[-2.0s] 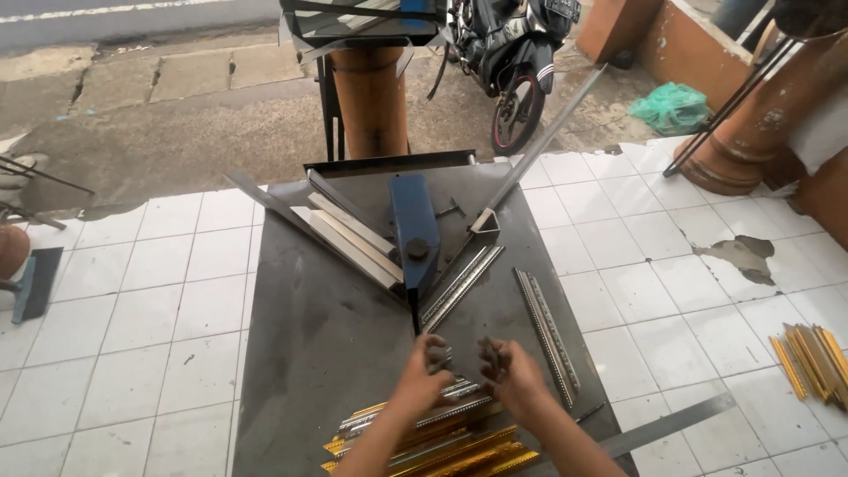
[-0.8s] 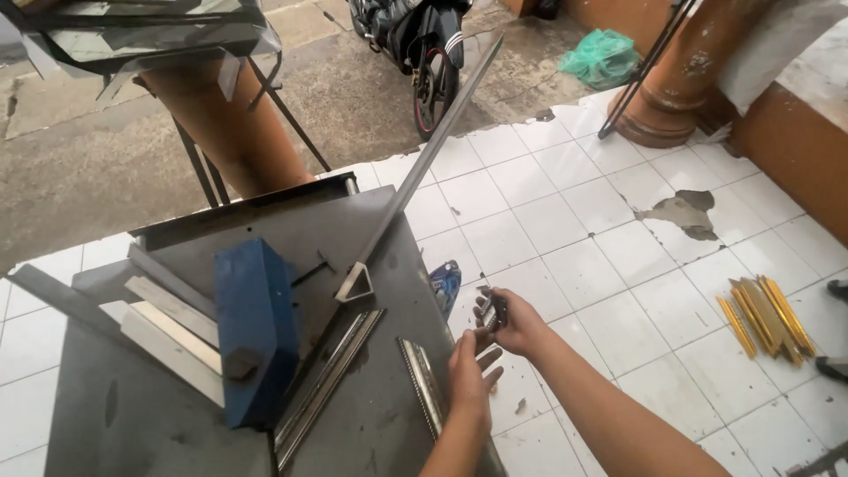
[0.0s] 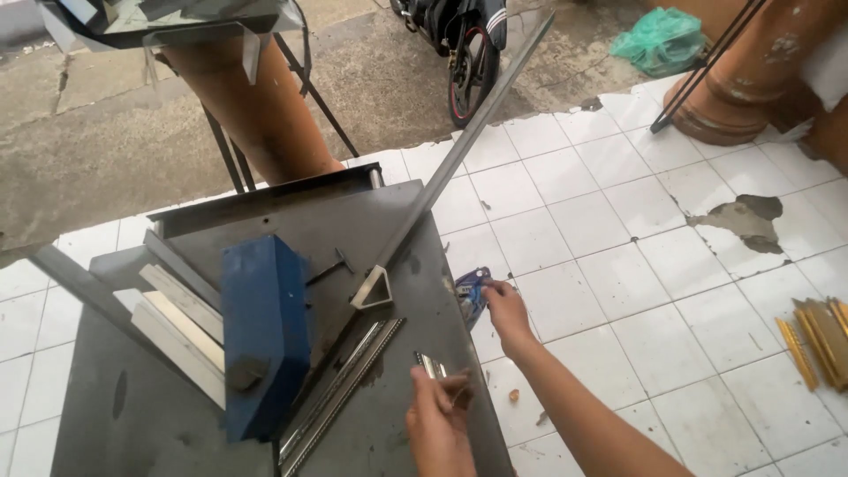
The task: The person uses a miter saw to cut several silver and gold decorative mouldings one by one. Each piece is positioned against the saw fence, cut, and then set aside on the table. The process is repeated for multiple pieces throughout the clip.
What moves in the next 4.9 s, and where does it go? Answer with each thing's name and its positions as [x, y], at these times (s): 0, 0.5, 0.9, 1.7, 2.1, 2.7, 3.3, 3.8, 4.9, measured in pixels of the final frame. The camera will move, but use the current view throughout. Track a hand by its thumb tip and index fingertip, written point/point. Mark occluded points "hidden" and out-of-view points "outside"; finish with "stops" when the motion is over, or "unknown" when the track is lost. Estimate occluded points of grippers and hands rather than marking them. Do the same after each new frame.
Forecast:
silver moulding strip: [342, 391] [339, 382] [391, 382] [449, 417] [172, 462] outside outside stops
silver patterned moulding: [429, 367] [429, 367] [429, 367] [471, 412] [197, 456] outside outside stops
left hand: [411, 374]/[443, 410] outside outside outside outside/[183, 469] outside outside outside outside
right hand: [487, 290]/[483, 283] [321, 475]/[291, 440] [345, 435]/[388, 403] outside/[468, 457] outside outside outside outside [387, 451]/[363, 424]

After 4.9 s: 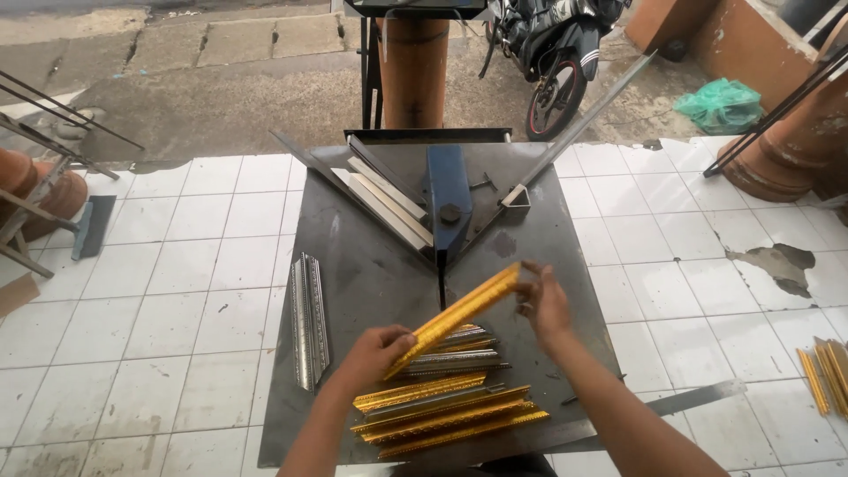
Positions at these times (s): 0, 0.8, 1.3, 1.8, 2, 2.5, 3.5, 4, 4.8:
pile of gold and silver mouldings: [444, 397] [439, 383] [431, 385] [436, 379] [433, 372] [435, 373] [437, 338] stops
gold moulding strip: [453, 318] [381, 307] [266, 388] [242, 406] [247, 387] [331, 314] [389, 257] [397, 253] [399, 236]
long steel ruler: [556, 435] [556, 435] [510, 423] [503, 423] [514, 418] [704, 380] stops
left hand: [414, 341]/[418, 342] [369, 344]/[385, 348] [329, 425]/[318, 437] [304, 420]/[288, 437] [302, 413]/[294, 425] [358, 345]/[355, 329] [419, 302]/[405, 264] [421, 304]/[410, 260] [409, 276]/[411, 246]
right hand: [551, 266]/[522, 263] [433, 371]/[420, 332] [424, 432]/[399, 383] [437, 442]/[399, 396] [434, 436]/[399, 386] [443, 323]/[440, 326] [478, 294]/[491, 263] [478, 295]/[490, 265] [478, 277]/[489, 251]

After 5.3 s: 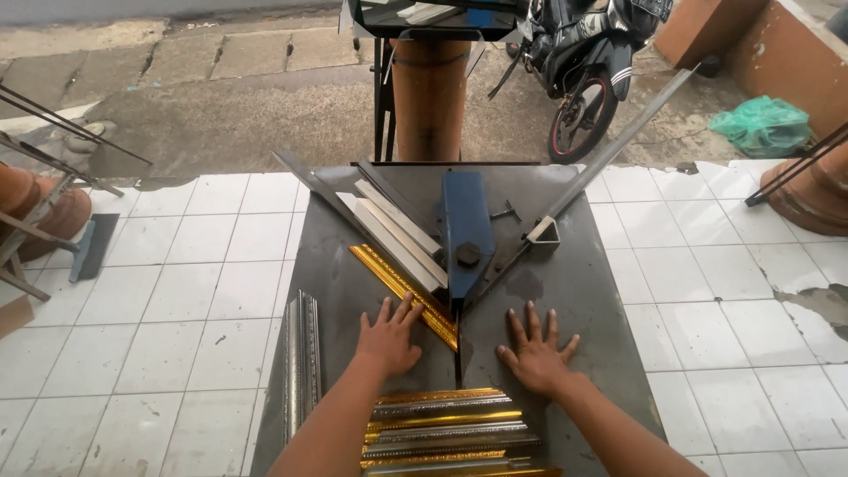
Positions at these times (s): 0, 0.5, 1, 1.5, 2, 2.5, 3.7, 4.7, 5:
gold moulding strip: [405, 295] [396, 342] [397, 342] [426, 359] [484, 356] [425, 363] [459, 374] [480, 376] [475, 387]
left hand: [420, 349]/[420, 303] [398, 360]/[415, 340] [412, 354]/[417, 345] [446, 363]/[447, 354] [477, 360]/[476, 357] [421, 293]/[443, 310] [442, 296]/[474, 326] [462, 292]/[494, 321] [477, 300]/[508, 334]
right hand: [497, 346]/[510, 310] [501, 373]/[515, 333] [463, 380]/[459, 374] [492, 356]/[484, 364] [518, 342]/[497, 343] [535, 269]/[545, 308] [521, 329]/[521, 321] [540, 333]/[545, 304] [665, 324]/[653, 351]

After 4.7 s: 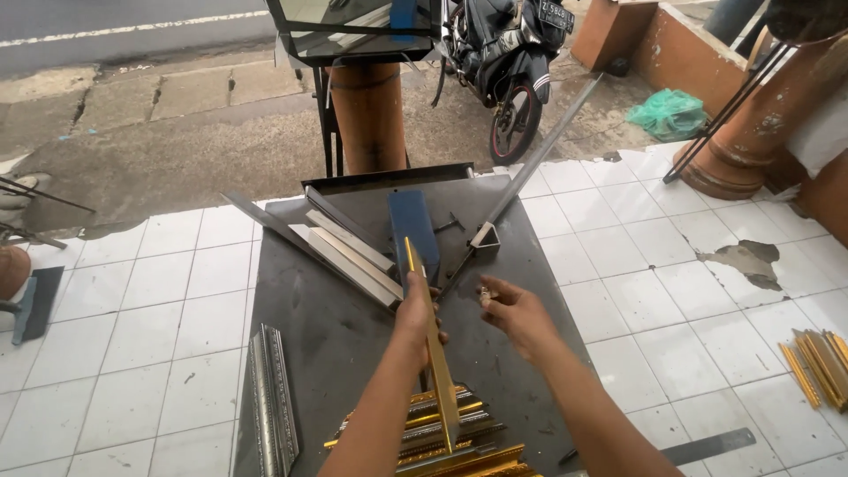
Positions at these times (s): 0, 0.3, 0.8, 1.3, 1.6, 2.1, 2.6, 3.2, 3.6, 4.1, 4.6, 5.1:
gold moulding strip: [432, 344] [428, 354] [467, 314] [447, 317] [445, 315] [453, 303] [454, 304] [450, 269] [453, 290] [496, 329] [299, 380] [279, 390]
small gold offcut: hidden hidden hidden hidden hidden hidden hidden [390, 316] [390, 316] [394, 363] hidden hidden
left hand: [407, 274]/[439, 297] [420, 279]/[452, 306] [463, 298]/[458, 276] [374, 358]/[362, 326] [374, 356]/[362, 325] [377, 355]/[365, 325] [378, 355]/[366, 325] [374, 317]/[365, 290] [375, 341]/[366, 311] [408, 370]/[407, 365] outside outside
right hand: [480, 302]/[482, 279] [583, 281]/[580, 307] [453, 311]/[464, 309] [444, 312]/[469, 302] [446, 345]/[448, 313] [448, 326]/[455, 293] [460, 331]/[453, 300] [466, 293]/[447, 268] [465, 318]/[451, 289] [495, 336]/[495, 321] [291, 364]/[299, 364] [287, 384]/[289, 382]

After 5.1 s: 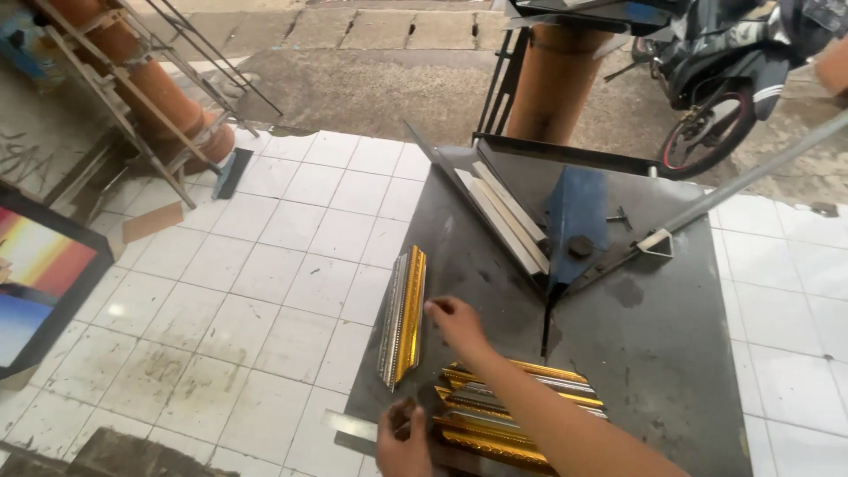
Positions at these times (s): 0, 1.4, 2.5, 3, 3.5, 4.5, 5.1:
gold moulding strip: hidden [531, 319] [506, 266] [508, 270] [509, 260] [494, 289] [513, 283]
left hand: [419, 412]/[409, 405] [532, 317]/[532, 308] [526, 322]/[516, 275] [524, 326]/[520, 281] [511, 306]/[519, 272] [505, 317]/[520, 282] [538, 294]/[543, 290]
right hand: [429, 304]/[427, 304] [614, 335]/[587, 329] [594, 338]/[611, 313] [590, 340]/[610, 313] [590, 325]/[609, 299] [586, 341]/[608, 313] [592, 302]/[583, 300]

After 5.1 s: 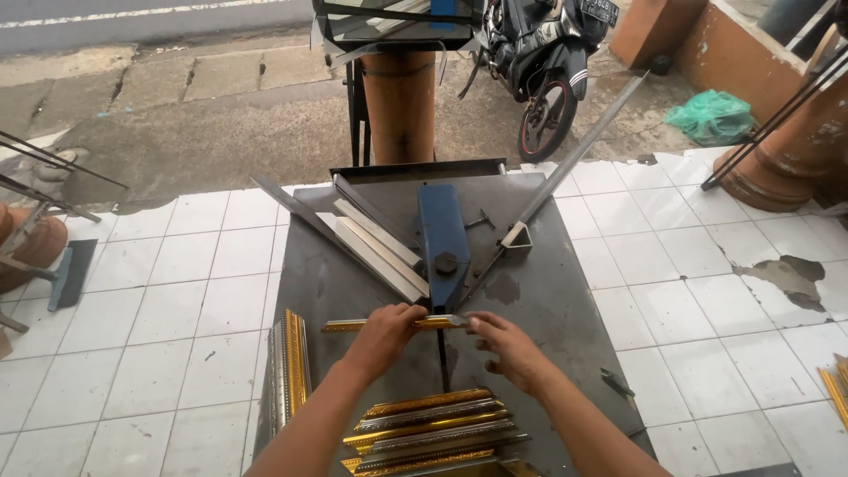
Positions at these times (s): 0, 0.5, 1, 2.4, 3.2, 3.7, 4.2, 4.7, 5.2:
gold moulding strip: [394, 323] [471, 326] [463, 366] [473, 315] [482, 300] [479, 282] [478, 273] [488, 304] [553, 306]
small gold offcut: hidden hidden hidden hidden hidden hidden [437, 358] [437, 358] [510, 371]
left hand: [421, 326]/[426, 320] [464, 332]/[467, 323] [482, 312]/[507, 329] [392, 354]/[382, 320] [396, 353]/[384, 320] [396, 332]/[385, 301] [395, 322]/[386, 292] [410, 349]/[395, 345] [528, 372]/[514, 381]
right hand: [468, 320]/[464, 317] [505, 300]/[504, 308] [560, 300]/[560, 296] [474, 328]/[492, 318] [481, 326]/[482, 297] [490, 308]/[481, 283] [486, 299]/[477, 274] [495, 328]/[489, 303] [547, 310]/[545, 306]

